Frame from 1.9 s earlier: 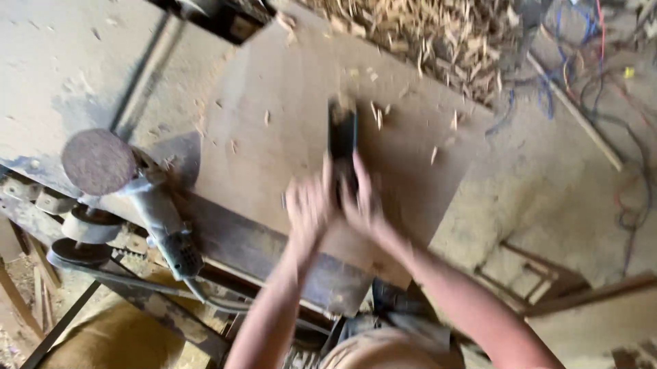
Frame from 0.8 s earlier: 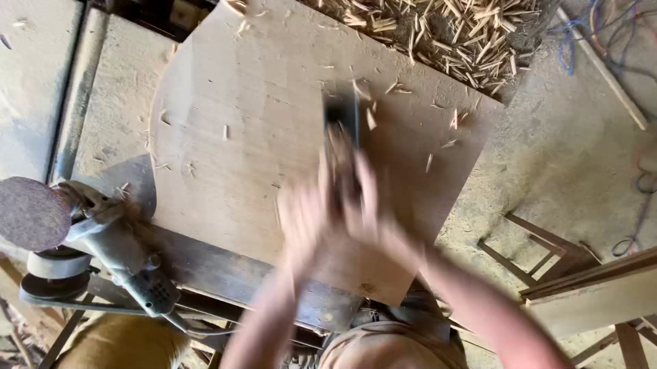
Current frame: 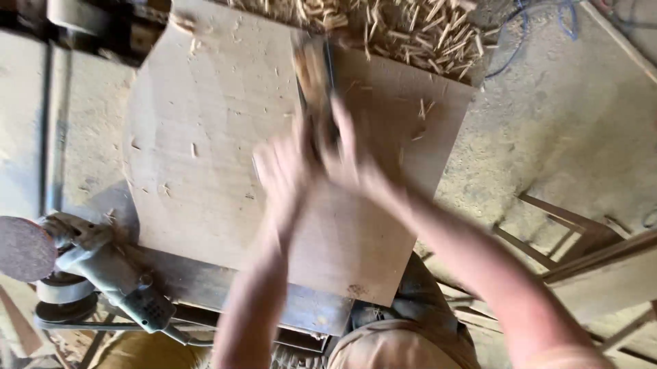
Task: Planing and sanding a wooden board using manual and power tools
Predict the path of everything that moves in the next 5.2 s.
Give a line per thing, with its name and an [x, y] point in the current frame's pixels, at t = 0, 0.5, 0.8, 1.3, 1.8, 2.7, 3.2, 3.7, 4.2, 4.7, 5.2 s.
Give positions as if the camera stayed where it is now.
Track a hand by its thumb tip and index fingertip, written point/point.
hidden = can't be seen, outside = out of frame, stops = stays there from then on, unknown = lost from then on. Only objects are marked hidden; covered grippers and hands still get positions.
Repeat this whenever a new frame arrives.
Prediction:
black hand plane: [317, 94] [358, 274] [321, 27] [365, 249] [363, 183] [379, 275] [388, 175] [397, 99] [401, 217] [399, 262] [431, 175]
left hand: [307, 140]/[291, 108] [354, 296]/[336, 268] [319, 68]/[304, 41] [360, 279]/[342, 245] [343, 223]/[334, 182] [368, 298]/[360, 268] [363, 214]/[360, 177] [372, 129]/[368, 94] [384, 256]/[382, 219] [380, 296]/[384, 258] [389, 210]/[407, 173]
right hand: [323, 161]/[331, 123] [357, 303]/[371, 259] [320, 60]/[329, 42] [363, 282]/[374, 252] [361, 222]/[387, 178] [376, 307]/[394, 269] [392, 212]/[403, 184] [404, 124]/[416, 106] [396, 260]/[420, 220] [382, 310]/[411, 258] [413, 227]/[444, 184]

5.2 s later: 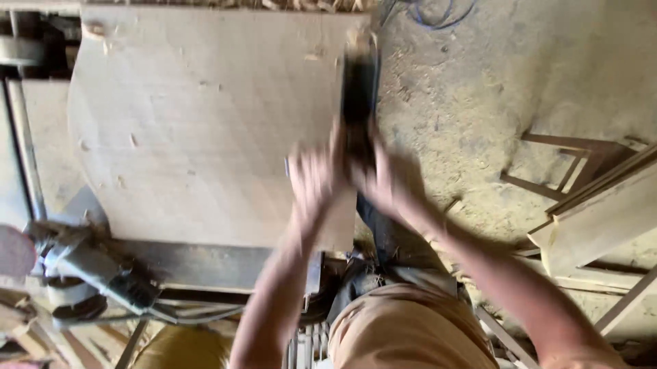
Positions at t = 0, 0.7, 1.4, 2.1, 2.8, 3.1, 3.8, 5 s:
black hand plane: [357, 113] [301, 137] [167, 93] [150, 114] [210, 213] [88, 28] [125, 103] [140, 214]
left hand: [336, 160]/[335, 116] [310, 172]/[291, 130] [191, 115]/[171, 105] [174, 158]/[149, 129] [224, 245]/[198, 228] [126, 63]/[100, 51] [148, 140]/[117, 121] [172, 238]/[146, 218]
right hand: [348, 166]/[369, 118] [294, 175]/[303, 152] [165, 115]/[177, 94] [164, 135]/[160, 112] [228, 238]/[227, 207] [112, 43]/[119, 30] [152, 120]/[154, 108] [130, 246]/[126, 220]

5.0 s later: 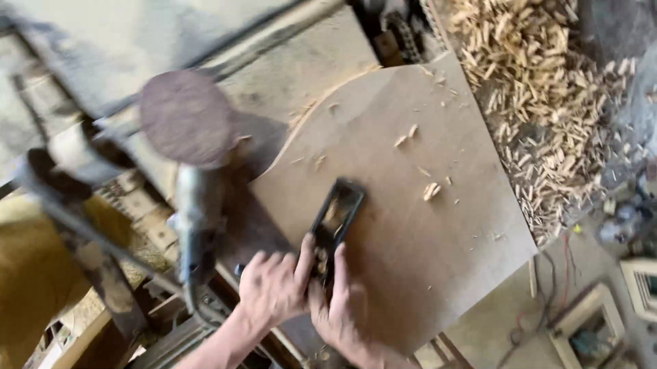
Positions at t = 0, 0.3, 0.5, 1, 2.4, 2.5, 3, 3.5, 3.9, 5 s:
black hand plane: [331, 231] [428, 58] [372, 186] [418, 109] [243, 357] [182, 320] outside outside outside outside
pile of wood shavings: [539, 108] [539, 108] [539, 108] [539, 108] [539, 108] [539, 108] [539, 108] [539, 108] [539, 108] [640, 172]
left hand: [311, 259]/[313, 225] [411, 89]/[408, 76] [347, 215]/[356, 187] [395, 126]/[399, 98] [219, 341]/[234, 325] [138, 301]/[184, 313] [25, 1]/[97, 12] [369, 7]/[376, 49] outside [589, 270]/[627, 243]
right hand: [321, 265]/[334, 235] [435, 84]/[431, 80] [375, 219]/[382, 190] [417, 124]/[420, 114] [369, 309]/[375, 279] [370, 299]/[369, 263] [424, 163]/[448, 121] [422, 156]/[449, 114] [415, 170]/[416, 146] [481, 214]/[503, 188]

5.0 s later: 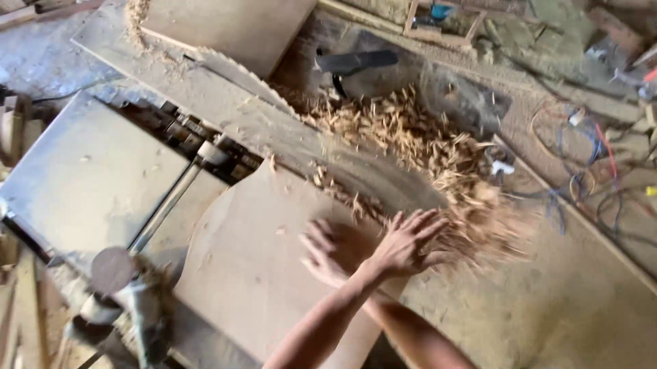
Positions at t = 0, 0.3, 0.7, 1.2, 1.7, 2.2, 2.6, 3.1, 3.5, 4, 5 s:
wooden board with curved edge: [282, 272] [282, 272] [282, 272] [282, 272] [282, 272] [289, 259] [299, 260] [250, 317] [251, 325] [251, 325] [244, 320]
angle grinder with sanding disc: [144, 302] [144, 302] [144, 302] [144, 302] [144, 302] [134, 304] [120, 353] outside [353, 364] [429, 317] outside
pile of wood shavings: [431, 159] [413, 136] [417, 151] [481, 292] stops
left hand: [431, 252]/[442, 217] [286, 266]/[267, 252] [283, 261]/[259, 248] [285, 268]/[263, 250] [322, 298]/[306, 274] [162, 330]/[132, 332] outside outside outside outside outside
right hand: [332, 245]/[330, 220] [328, 194]/[334, 175] [329, 109]/[327, 91] [329, 176]/[325, 167] [398, 230]/[390, 212] [377, 264]/[396, 246] [378, 277]/[399, 272] outside outside [424, 335]/[414, 310] outside

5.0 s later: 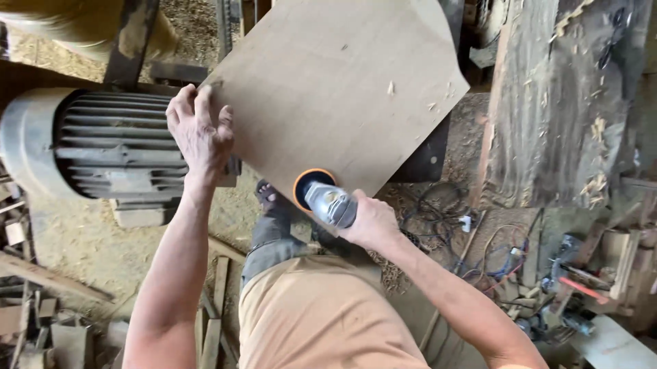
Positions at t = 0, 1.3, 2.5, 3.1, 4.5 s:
wooden board with curved edge: [344, 82] [343, 97] [339, 99] [342, 107] [340, 112]
angle grinder with sanding disc: [337, 208] [336, 217] [444, 114] [343, 229] [371, 206]
left hand: [225, 109]/[206, 87] [237, 91]/[212, 74] [236, 81]/[217, 66] [238, 86]/[216, 68] [237, 90]/[217, 75]
right hand: [334, 226]/[356, 205] [341, 239]/[356, 215] [430, 136]/[438, 131] [348, 247]/[366, 226] [369, 226]/[391, 207]

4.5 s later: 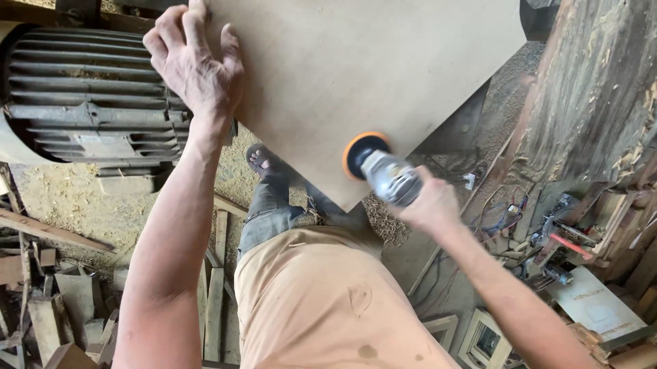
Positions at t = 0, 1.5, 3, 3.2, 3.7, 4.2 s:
wooden board with curved edge: [359, 62] [360, 29] [362, 70] [359, 71] [365, 43] [360, 17]
angle grinder with sanding disc: [390, 179] [483, 111] [412, 170] [389, 191] [395, 134] [494, 19]
left hand: [231, 29]/[202, 6] [229, 14]/outside [230, 23]/[200, 9] [230, 22]/[199, 7] [229, 18]/outside [230, 21]/outside
right hand: [386, 203]/[412, 181] [469, 134]/[486, 120] [404, 195]/[428, 173] [382, 215]/[408, 192] [391, 159]/[415, 139] [472, 55]/[493, 41]

